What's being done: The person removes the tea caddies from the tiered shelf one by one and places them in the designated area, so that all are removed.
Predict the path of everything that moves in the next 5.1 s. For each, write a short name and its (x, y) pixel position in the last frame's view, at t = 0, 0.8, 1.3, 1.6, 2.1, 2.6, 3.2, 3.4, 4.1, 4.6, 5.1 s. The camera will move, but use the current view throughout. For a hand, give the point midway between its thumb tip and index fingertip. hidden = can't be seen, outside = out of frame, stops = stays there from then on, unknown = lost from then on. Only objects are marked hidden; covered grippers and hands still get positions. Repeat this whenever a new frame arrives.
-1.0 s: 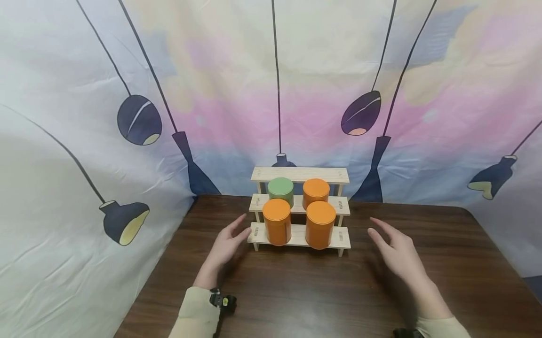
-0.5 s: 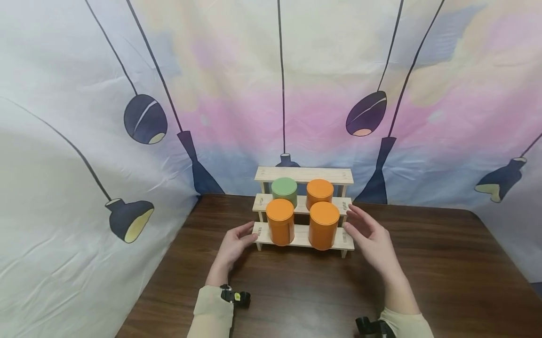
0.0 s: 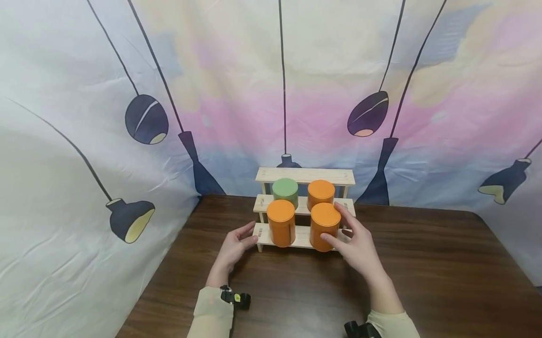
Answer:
tall orange tea caddy: (324, 227) (324, 227) (324, 226) (324, 226) (324, 226) (325, 227) (327, 227) (331, 227) (365, 219) (382, 217) (373, 220)
right hand: (322, 219) (318, 225) (319, 224) (318, 224) (319, 224) (322, 224) (324, 225) (328, 224) (365, 215) (383, 213) (374, 216)

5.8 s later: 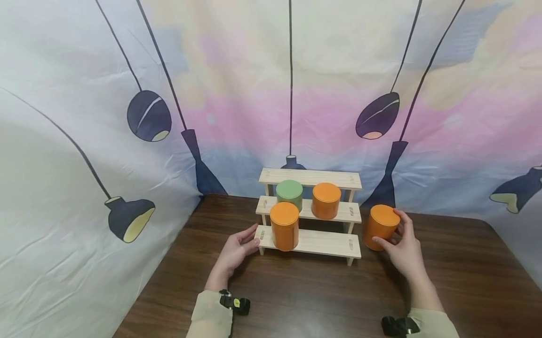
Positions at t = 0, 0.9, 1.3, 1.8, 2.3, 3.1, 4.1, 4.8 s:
right hand: (381, 224) (383, 219) (388, 216) (390, 209) (351, 210) (314, 207) (286, 217) (279, 222)

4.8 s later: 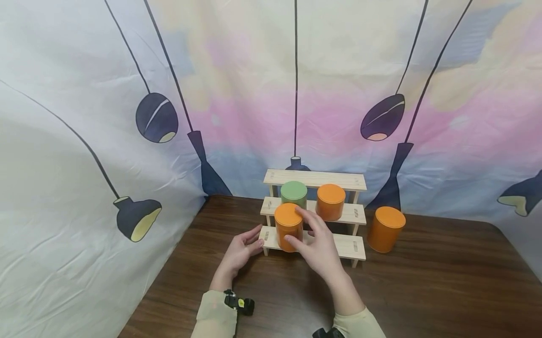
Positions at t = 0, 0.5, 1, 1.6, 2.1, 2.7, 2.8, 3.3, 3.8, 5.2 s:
tall orange tea caddy: (289, 227) (289, 227) (289, 228) (289, 230) (288, 230) (288, 232) (288, 232) (290, 233) (294, 231) (414, 216)
right hand: (283, 223) (282, 224) (282, 226) (281, 228) (280, 229) (281, 231) (281, 231) (282, 231) (287, 230) (416, 215)

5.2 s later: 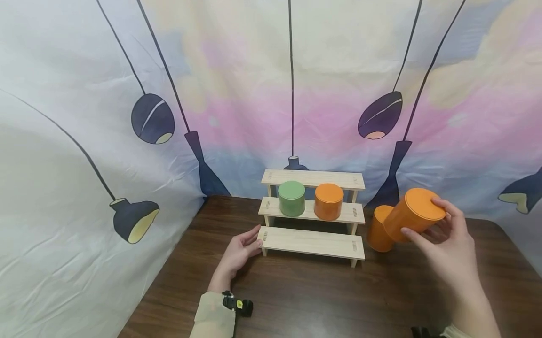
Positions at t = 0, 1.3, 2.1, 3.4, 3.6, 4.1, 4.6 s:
tall orange tea caddy: (413, 215) (428, 226) (416, 235) stops
right hand: (415, 214) (428, 222) (415, 230) stops

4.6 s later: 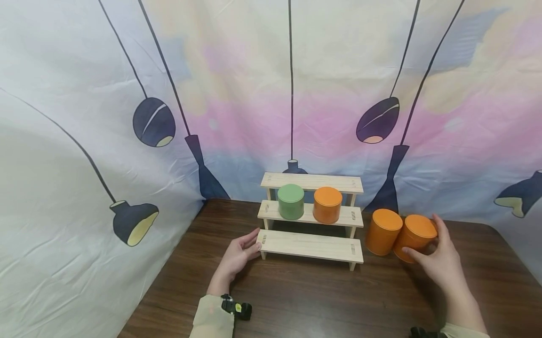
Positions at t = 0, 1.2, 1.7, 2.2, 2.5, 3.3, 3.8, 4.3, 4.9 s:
right hand: (416, 231) (422, 221) (414, 214) (352, 206) (330, 199) (320, 205) stops

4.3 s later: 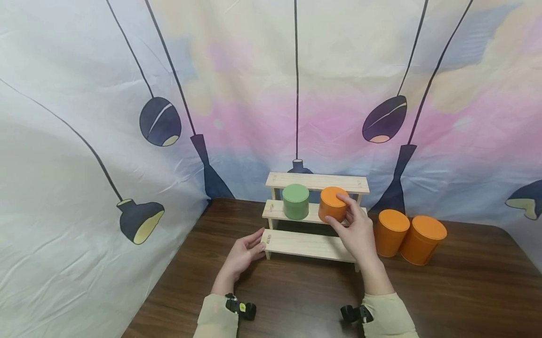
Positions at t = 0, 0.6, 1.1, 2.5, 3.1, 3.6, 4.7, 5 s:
short orange tea caddy: (333, 205) (333, 208) (340, 213) (459, 220) (475, 234) (456, 252) stops
right hand: (326, 207) (325, 208) (333, 215) (461, 220) (476, 234) (455, 246) stops

